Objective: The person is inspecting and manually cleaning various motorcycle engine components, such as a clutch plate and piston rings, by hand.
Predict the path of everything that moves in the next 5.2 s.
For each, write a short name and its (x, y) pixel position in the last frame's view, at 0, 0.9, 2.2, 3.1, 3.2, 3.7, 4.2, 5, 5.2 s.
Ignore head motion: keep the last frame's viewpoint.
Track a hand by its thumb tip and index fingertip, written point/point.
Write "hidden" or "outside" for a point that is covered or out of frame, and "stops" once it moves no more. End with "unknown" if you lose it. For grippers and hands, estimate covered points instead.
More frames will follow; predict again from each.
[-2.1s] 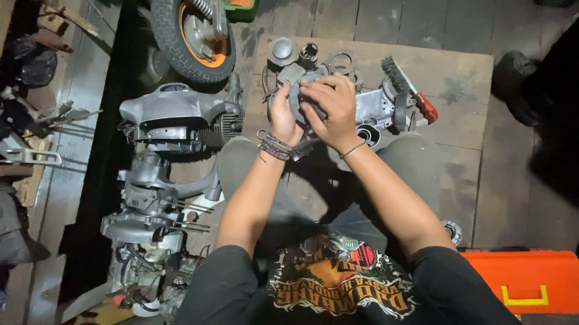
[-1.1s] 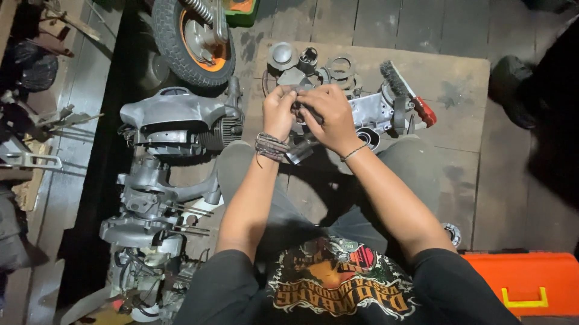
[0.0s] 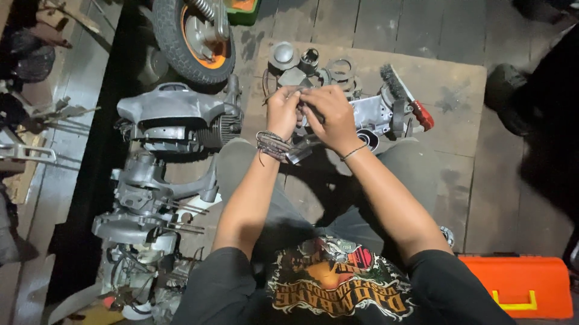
gray ring-shaped clutch plate: (307, 106) (307, 108) (306, 99) (310, 101) (310, 99) (316, 93) (311, 97) stops
left hand: (295, 92)/(302, 92) (295, 94)/(300, 94) (299, 94)/(306, 83) (302, 93)/(310, 85) (305, 96)/(310, 82) (297, 91)/(300, 79) stops
right hand: (305, 105)/(299, 96) (303, 105)/(299, 96) (311, 94)/(307, 85) (310, 106)/(308, 92) (312, 101)/(313, 90) (311, 98)/(311, 86) stops

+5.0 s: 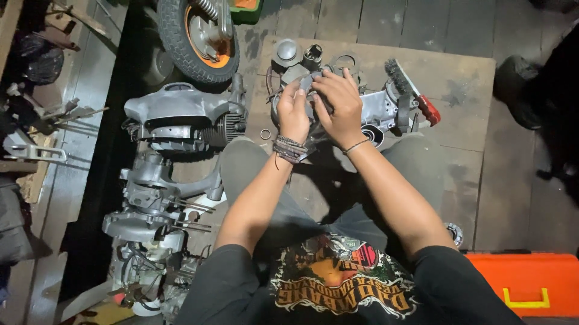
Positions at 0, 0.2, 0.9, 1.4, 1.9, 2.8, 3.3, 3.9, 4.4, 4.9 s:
gray ring-shaped clutch plate: (312, 96) (313, 95) (322, 92) (343, 84) (320, 93) (312, 98) stops
left hand: (302, 90)/(303, 78) (301, 90)/(302, 78) (303, 91)/(305, 79) (319, 95)/(324, 85) (301, 89)/(307, 81) (296, 90)/(305, 85) (299, 93)/(309, 88) (297, 93)/(306, 86) (294, 92)/(302, 86) (296, 94)/(306, 90)
right hand: (314, 92)/(312, 82) (314, 92)/(312, 83) (325, 89)/(325, 76) (363, 67)/(366, 57) (318, 95)/(317, 87) (313, 96)/(311, 88) stops

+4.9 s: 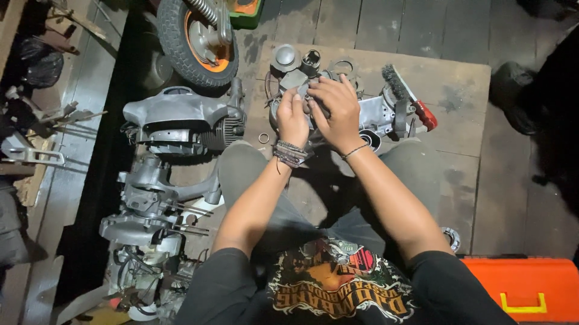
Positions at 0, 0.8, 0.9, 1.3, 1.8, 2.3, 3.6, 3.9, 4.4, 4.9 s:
right hand: (310, 99)/(308, 90) (309, 99)/(307, 91) (309, 100)/(306, 91) (309, 99)/(307, 90) (308, 101)/(306, 93) stops

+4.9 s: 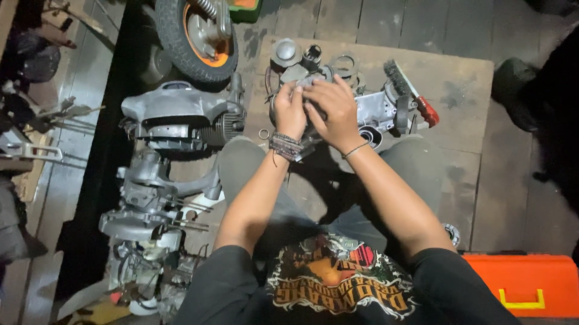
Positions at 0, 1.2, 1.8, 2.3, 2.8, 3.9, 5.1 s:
gray ring-shaped clutch plate: (309, 97) (337, 96) (327, 101) (319, 104) (320, 103) (317, 100) (315, 101)
left hand: (298, 89)/(303, 85) (324, 95)/(331, 93) (316, 89)/(324, 90) (307, 89)/(315, 88) (309, 90)/(316, 86) (305, 94)/(314, 87) (303, 95)/(311, 88)
right hand: (305, 101)/(303, 93) (340, 92)/(336, 86) (325, 98)/(324, 84) (316, 106)/(312, 95) (316, 104)/(313, 93) (316, 101)/(312, 93) (315, 99)/(310, 92)

